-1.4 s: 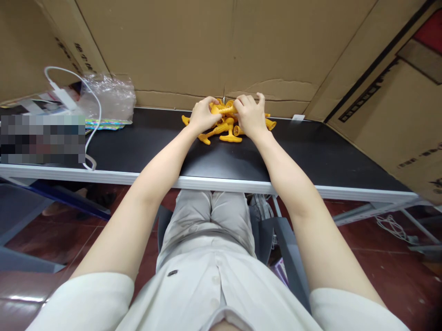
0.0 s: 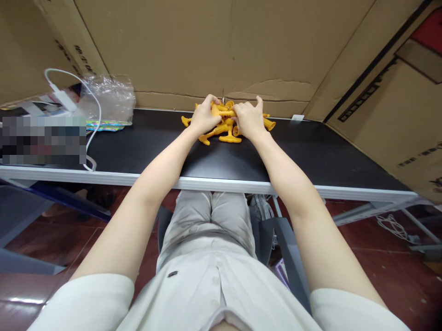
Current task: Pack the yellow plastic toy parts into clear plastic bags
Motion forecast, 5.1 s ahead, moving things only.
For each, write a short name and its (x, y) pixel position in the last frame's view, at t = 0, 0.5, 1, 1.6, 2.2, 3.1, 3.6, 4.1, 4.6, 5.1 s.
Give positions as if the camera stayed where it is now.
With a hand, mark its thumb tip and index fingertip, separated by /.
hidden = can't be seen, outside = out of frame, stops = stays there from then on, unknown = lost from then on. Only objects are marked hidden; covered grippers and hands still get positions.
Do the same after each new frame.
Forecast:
yellow T-handle corkscrew: (217, 111) (219, 119) (218, 116) (218, 116) (222, 124) (221, 120) stops
yellow plastic corkscrew sleeve: (230, 113) (231, 114) (231, 114) (231, 113) (231, 116) (233, 112) (232, 110) stops
left hand: (220, 117)/(223, 104) (224, 123)/(220, 119) (217, 121)/(221, 118) (216, 120)/(218, 118) (227, 127)/(220, 126) (231, 117)/(221, 121) (229, 113)/(219, 119) (231, 115)/(217, 118) (230, 116)/(220, 119) (230, 112)/(217, 117)
right hand: (234, 112)/(229, 111) (241, 108)/(231, 106) (234, 116)/(228, 107) (234, 113)/(226, 110) (236, 111)/(228, 111) (238, 110)/(231, 105) (240, 111)/(228, 104) (242, 108)/(235, 103) (243, 108)/(237, 100) (240, 111)/(231, 102)

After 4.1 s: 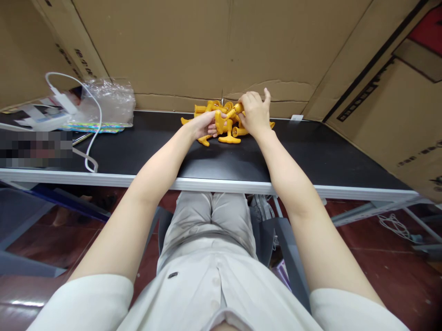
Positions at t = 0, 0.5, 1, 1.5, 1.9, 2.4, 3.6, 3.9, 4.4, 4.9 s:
yellow T-handle corkscrew: (221, 120) (221, 120) (220, 119) (221, 120) (221, 121) (220, 120) (206, 97) (191, 85) (186, 87) (168, 102)
yellow plastic corkscrew sleeve: (235, 109) (237, 110) (233, 110) (235, 110) (237, 111) (234, 109) (268, 103) (284, 108) (282, 122) (275, 119)
left hand: (230, 116)/(216, 119) (229, 116)/(219, 120) (229, 113)/(216, 118) (230, 115)/(218, 120) (229, 116)/(220, 121) (227, 113)/(215, 117) (210, 104)/(211, 100) (216, 99)/(203, 82) (201, 113)/(200, 92) (184, 120)/(180, 107)
right hand: (241, 109)/(234, 104) (241, 109)/(236, 101) (239, 112)/(230, 102) (240, 112)/(232, 105) (240, 112)/(235, 104) (239, 111)/(230, 104) (262, 106)/(264, 102) (277, 112)/(281, 108) (282, 128)/(286, 123) (274, 130)/(271, 128)

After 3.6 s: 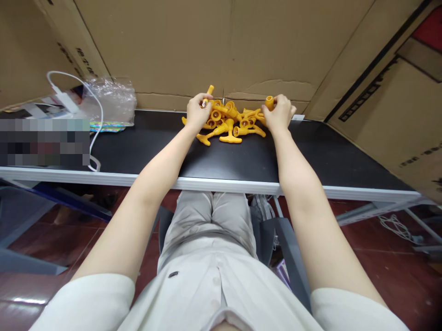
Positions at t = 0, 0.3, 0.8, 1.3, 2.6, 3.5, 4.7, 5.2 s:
yellow T-handle corkscrew: (208, 97) (192, 84) (187, 87) (169, 101) hidden (149, 111) (144, 112) (144, 112)
yellow plastic corkscrew sleeve: (269, 103) (286, 108) (284, 121) (277, 119) (273, 116) stops
left hand: (212, 103)/(212, 100) (217, 99)/(204, 82) (202, 113)/(201, 91) (185, 120)/(181, 106) unknown
right hand: (264, 106)/(266, 102) (278, 112)/(282, 108) (283, 128)/(287, 123) (275, 130)/(272, 128) (275, 130)/(271, 125) (276, 118)/(270, 119) (222, 110)/(223, 110) (228, 109)/(222, 105)

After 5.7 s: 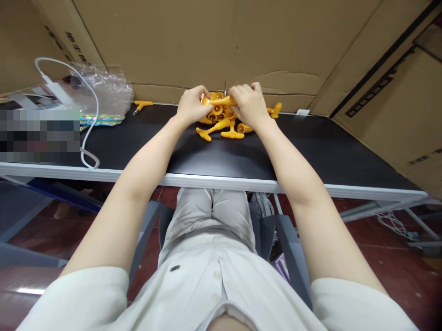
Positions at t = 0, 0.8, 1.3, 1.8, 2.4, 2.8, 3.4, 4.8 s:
yellow T-handle corkscrew: (207, 101) (203, 95) (174, 93) (165, 95) (155, 87) (154, 86) (154, 104) hidden
yellow plastic corkscrew sleeve: (227, 101) (270, 88) (281, 113) (284, 109) stops
left hand: (210, 108)/(209, 101) (199, 105)/(200, 95) (182, 98)/(178, 96) (176, 105)/(175, 97) (173, 102)/(170, 91) (177, 106)/(171, 92) (159, 107)/(159, 113) unknown
right hand: (230, 100)/(225, 98) (266, 87)/(266, 84) (280, 118)/(282, 113) (272, 121)/(273, 119) (274, 120)/(276, 118) (271, 119)/(273, 115) (271, 120)/(273, 117) (274, 119)/(273, 119)

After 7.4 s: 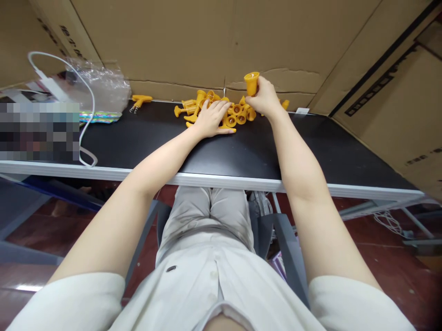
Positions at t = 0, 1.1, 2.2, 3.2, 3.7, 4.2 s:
yellow T-handle corkscrew: (253, 99) (208, 97) (208, 102) (206, 100) (202, 95) (201, 94)
yellow plastic corkscrew sleeve: (251, 84) (231, 99) (228, 104) (260, 97) (277, 111) (267, 105)
left hand: (232, 130)/(234, 103) (204, 105)/(209, 90) (207, 110)/(212, 98) (205, 108)/(205, 96) (201, 105)/(204, 96) (201, 105)/(205, 98)
right hand: (243, 98)/(244, 92) (219, 105)/(229, 103) (226, 108)/(222, 102) (250, 92)/(254, 94) (276, 111)/(281, 107) unknown

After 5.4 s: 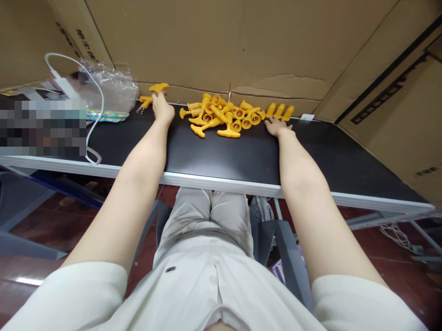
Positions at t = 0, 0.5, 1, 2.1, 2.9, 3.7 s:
yellow T-handle corkscrew: (159, 89) (161, 104) hidden (157, 105) stops
yellow corkscrew with sleeve: hidden hidden hidden (251, 109) hidden (224, 106)
left hand: (183, 96)/(176, 99) (173, 102)/(164, 108) unknown
right hand: (265, 121)/(268, 117) (265, 121)/(269, 118) (265, 122)/(267, 119) (241, 112)/(249, 111) unknown

